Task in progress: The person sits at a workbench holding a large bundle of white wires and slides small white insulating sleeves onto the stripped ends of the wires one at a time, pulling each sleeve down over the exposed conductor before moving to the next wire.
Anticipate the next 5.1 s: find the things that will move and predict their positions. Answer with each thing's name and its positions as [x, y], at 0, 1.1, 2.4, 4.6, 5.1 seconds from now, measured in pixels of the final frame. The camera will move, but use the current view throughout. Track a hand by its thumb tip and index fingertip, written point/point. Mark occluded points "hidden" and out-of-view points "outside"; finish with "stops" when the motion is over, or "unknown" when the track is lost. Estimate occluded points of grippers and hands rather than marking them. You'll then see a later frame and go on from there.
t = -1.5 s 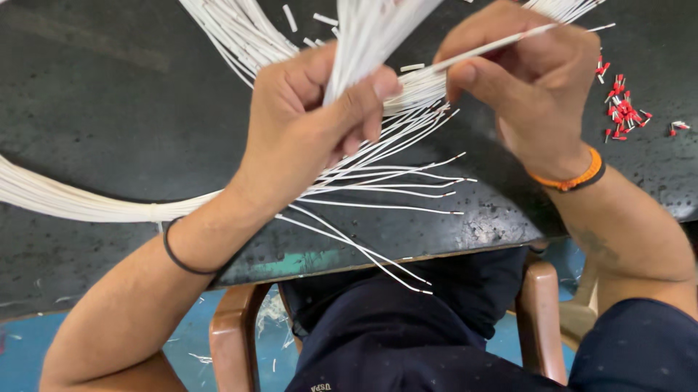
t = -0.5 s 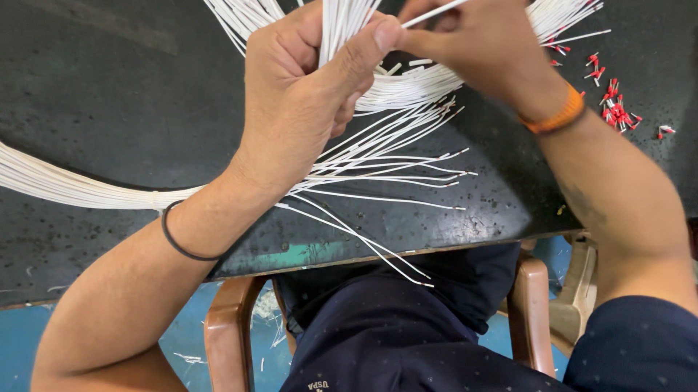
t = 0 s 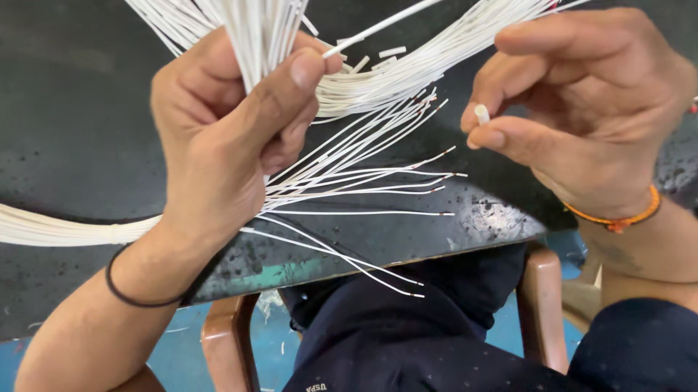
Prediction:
large bundle of white wires: [262, 65] [282, 98] [307, 113] hidden hidden
single white wire: [380, 25] [442, 79] [454, 115] [436, 206] [453, 149]
small white sleeve: [482, 113] [536, 72] [536, 115] hidden hidden
left hand: [304, 56]/[321, 70] [334, 104]/[336, 101] [357, 131]/[356, 121] unknown
right hand: [479, 128]/[515, 43] [531, 88]/[534, 57] [532, 126]/[584, 109] [561, 296]/[551, 263] [598, 185]/[594, 171]

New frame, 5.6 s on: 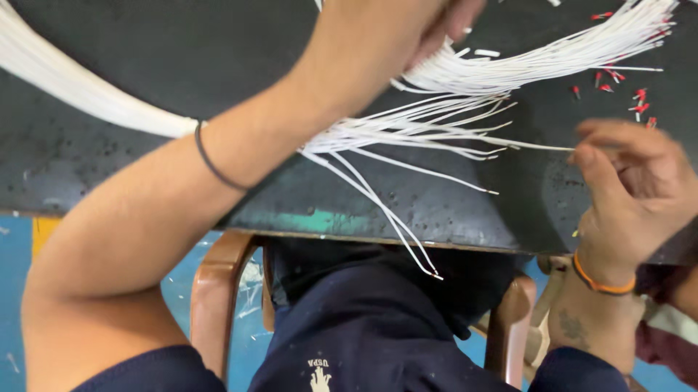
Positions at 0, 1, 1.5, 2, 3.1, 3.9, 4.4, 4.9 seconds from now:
large bundle of white wires: [327, 139] [434, 36] [451, 13] outside [432, 7] [435, 20] [445, 32] [446, 36]
single white wire: hidden [524, 61] [579, 37] outside [506, 10] [505, 22] [563, 59] [560, 64]
small white sleeve: hidden hidden hidden hidden [618, 89] [617, 109] [624, 112] [629, 137]
left hand: outside/[509, 8] [457, 58]/[452, 74] [505, 31]/[501, 38] [502, 17]/[513, 4] [474, 16]/[472, 22] [473, 31]/[480, 26] [487, 54]/[489, 44] [486, 57]/[483, 51]
right hand: [591, 150]/[614, 140] [527, 75]/[515, 73] [528, 11]/outside [466, 16]/[468, 3] [634, 100]/[619, 88] [633, 125]/[619, 104] [640, 132]/[622, 109] [646, 142]/[628, 121]

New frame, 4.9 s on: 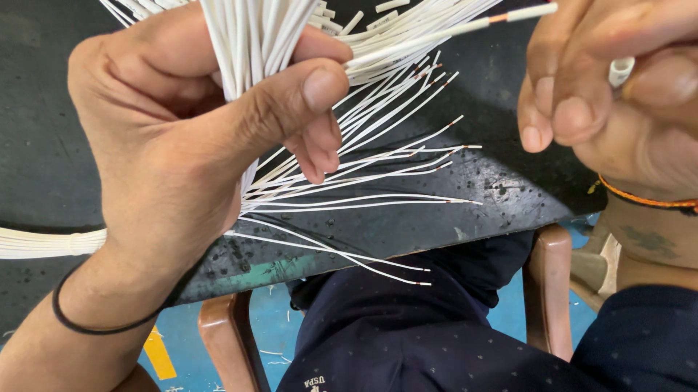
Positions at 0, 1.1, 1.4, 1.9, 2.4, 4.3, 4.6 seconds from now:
large bundle of white wires: [251, 65] [271, 81] [275, 89] [303, 99] [299, 82] hidden [247, 198]
single white wire: [442, 35] [455, 80] [449, 90] [444, 97] [474, 56] [398, 241] [378, 164]
small white sleeve: [621, 71] [572, 74] [556, 90] [528, 83] [441, 66] hidden hidden
left hand: [320, 70]/[326, 53] [343, 93]/[338, 82] [352, 98]/[346, 86] [365, 116]/[362, 86] [362, 94]/[364, 69] unknown
right hand: [652, 70]/[614, 50] [565, 85]/[572, 59] [550, 93]/[562, 71] [537, 109]/[536, 73] [486, 140]/[511, 53] [595, 199]/[621, 168] [531, 104]/[559, 66]

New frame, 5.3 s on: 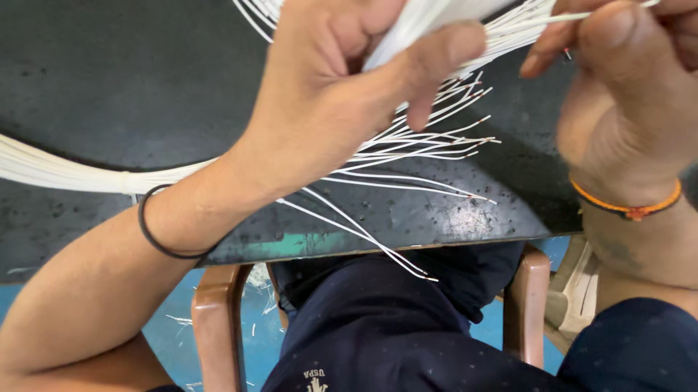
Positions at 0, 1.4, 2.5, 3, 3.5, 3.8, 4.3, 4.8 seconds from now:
large bundle of white wires: [398, 44] [389, 38] outside outside outside outside outside [378, 9]
single white wire: [551, 20] [493, 100] outside outside outside outside outside [525, 21]
left hand: [459, 44]/[452, 73] [427, 79]/[425, 97] [432, 9]/[435, 30] outside outside/[403, 17] outside/[412, 1] outside/[419, 9] [430, 39]/[428, 45]
right hand: [561, 58]/[567, 33] [561, 126]/[576, 110] outside unknown

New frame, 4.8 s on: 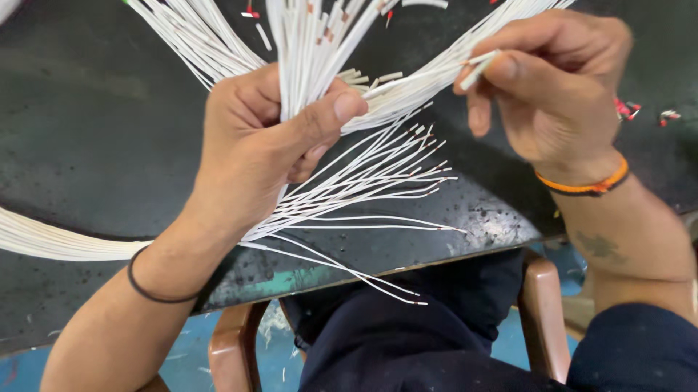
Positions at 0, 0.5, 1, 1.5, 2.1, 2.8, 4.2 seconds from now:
large bundle of white wires: [303, 87] [296, 102] [295, 104] [302, 106] [305, 120] [306, 121] [335, 133]
single white wire: [420, 75] [430, 89] [431, 90] [437, 94] [442, 121] [442, 124] [468, 142]
small white sleeve: [478, 72] [513, 124] [519, 131] [527, 122] [523, 100] [531, 121] [437, 146]
left hand: [347, 102]/[353, 103] [340, 112]/[347, 114] [337, 115]/[341, 115] [343, 119]/[348, 123] [354, 139]/[350, 133] [357, 138]/[352, 131] [379, 157]/[380, 148]
right hand: [508, 58]/[490, 56] [536, 121]/[526, 106] [558, 125]/[535, 112] [531, 104]/[518, 93] [540, 106]/[533, 97] [541, 121]/[548, 113] [444, 159]/[452, 94]

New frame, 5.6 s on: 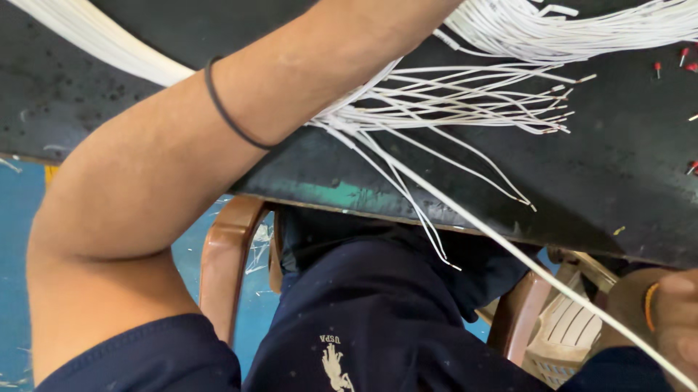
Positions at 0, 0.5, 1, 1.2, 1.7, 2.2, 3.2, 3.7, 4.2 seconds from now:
large bundle of white wires: hidden [358, 104] outside [579, 23] [588, 16] outside [566, 1] outside outside
single white wire: [507, 246] [511, 190] hidden hidden hidden hidden hidden hidden hidden
right hand: [686, 340]/[669, 312] [640, 235]/[641, 221] outside outside outside/[696, 51] [683, 52]/[683, 54] [639, 73]/[661, 67] unknown

